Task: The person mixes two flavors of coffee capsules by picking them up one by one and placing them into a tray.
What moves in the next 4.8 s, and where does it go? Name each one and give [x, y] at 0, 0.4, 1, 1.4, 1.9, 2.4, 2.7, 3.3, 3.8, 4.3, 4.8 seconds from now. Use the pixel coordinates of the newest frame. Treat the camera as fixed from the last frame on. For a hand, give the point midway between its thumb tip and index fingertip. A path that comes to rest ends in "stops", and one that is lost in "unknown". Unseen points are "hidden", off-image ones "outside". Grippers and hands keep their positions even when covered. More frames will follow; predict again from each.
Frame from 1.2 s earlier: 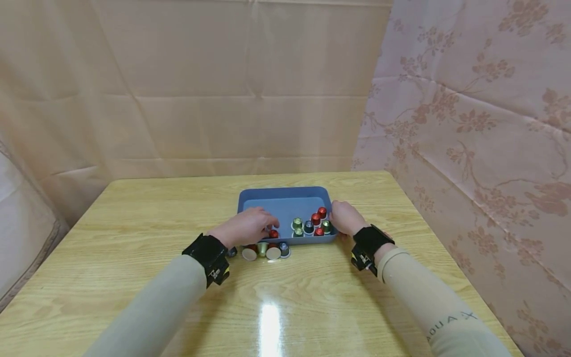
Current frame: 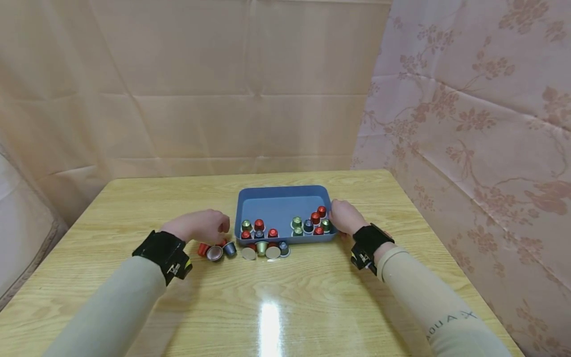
red coffee capsule: [220, 243] [221, 241] [222, 217] [248, 210] [264, 215] [269, 220] [270, 221] stops
left hand: [226, 236] [225, 240] [227, 221] [253, 213] [272, 219] [275, 221] [275, 221] [274, 225] [263, 217] [235, 221] [212, 239]

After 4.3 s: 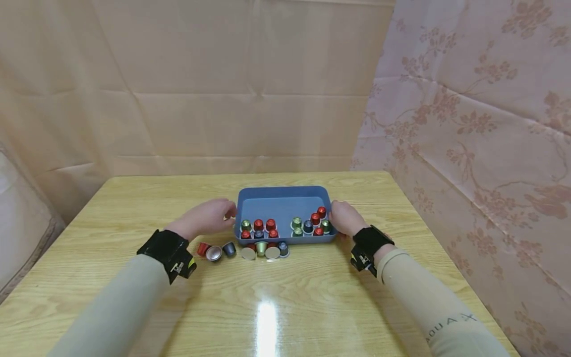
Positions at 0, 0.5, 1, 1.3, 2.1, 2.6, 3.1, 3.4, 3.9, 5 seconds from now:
red coffee capsule: [203, 249] [203, 249] [189, 257] [189, 256] [192, 252] [211, 222] [227, 212] [236, 205] [249, 200] [249, 210]
left hand: [235, 220] [211, 238] [205, 250] [205, 250] [205, 250] [220, 228] [236, 207] [245, 212] [255, 205] [254, 213]

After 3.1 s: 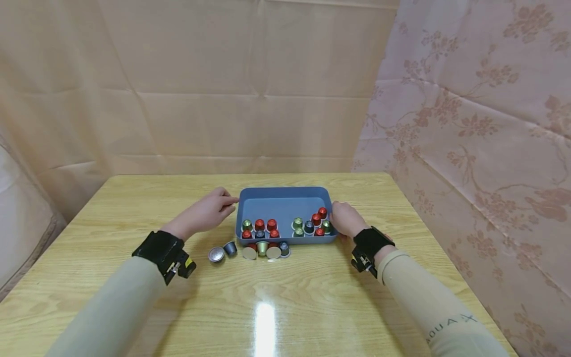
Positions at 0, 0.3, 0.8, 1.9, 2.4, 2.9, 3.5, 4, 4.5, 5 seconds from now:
red coffee capsule: [228, 211] [238, 205] [250, 200] [251, 210] stops
dark blue coffee capsule: [217, 255] [217, 255] [217, 255] [217, 255] [217, 255] [217, 255] [217, 255] [217, 255] [218, 251] [215, 242]
left hand: [238, 206] [247, 212] [256, 205] [256, 213] [250, 212] [243, 212] [238, 223] [237, 233] [228, 253] [220, 249]

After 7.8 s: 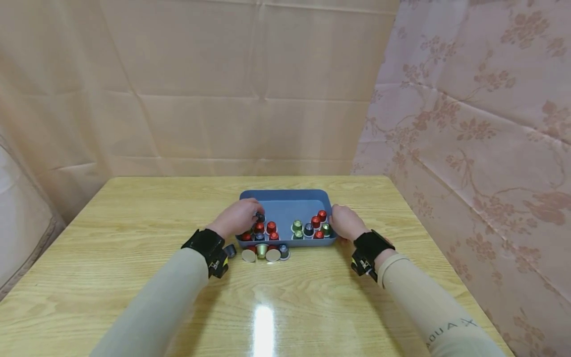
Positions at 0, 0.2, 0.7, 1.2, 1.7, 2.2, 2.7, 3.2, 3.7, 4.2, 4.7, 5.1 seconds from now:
dark blue coffee capsule: [230, 252] [230, 252] [230, 252] [230, 252] [231, 251] [224, 239] [229, 217] [251, 206] [265, 208] [271, 211] [273, 214] [272, 217]
left hand: [262, 216] [263, 216] [259, 216] [241, 227] [235, 246] [232, 241] [238, 218] [256, 206] [269, 210] [274, 213] stops

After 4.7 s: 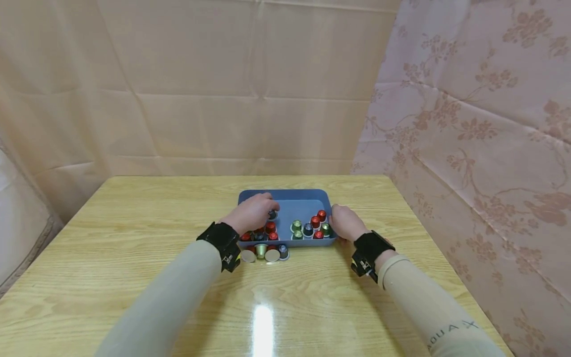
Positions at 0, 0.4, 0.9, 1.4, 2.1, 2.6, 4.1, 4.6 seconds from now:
left hand: [274, 213] [275, 215] [271, 213] [263, 208] [245, 206] [236, 223] [239, 232] [239, 232]
right hand: [332, 218] [332, 218] [332, 219] [332, 219] [332, 219] [332, 219] [304, 210] [284, 246]

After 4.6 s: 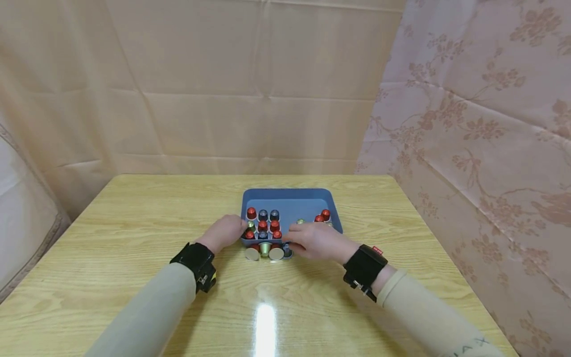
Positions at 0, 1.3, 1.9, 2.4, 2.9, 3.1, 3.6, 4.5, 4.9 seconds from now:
dark blue coffee capsule: [287, 251] [293, 254] [292, 246] [290, 234] [291, 228] [291, 229] [290, 233] hidden hidden
right hand: [288, 245] [291, 259] [288, 251] [285, 237] [288, 230] [287, 231] [286, 233] [281, 243] [279, 252]

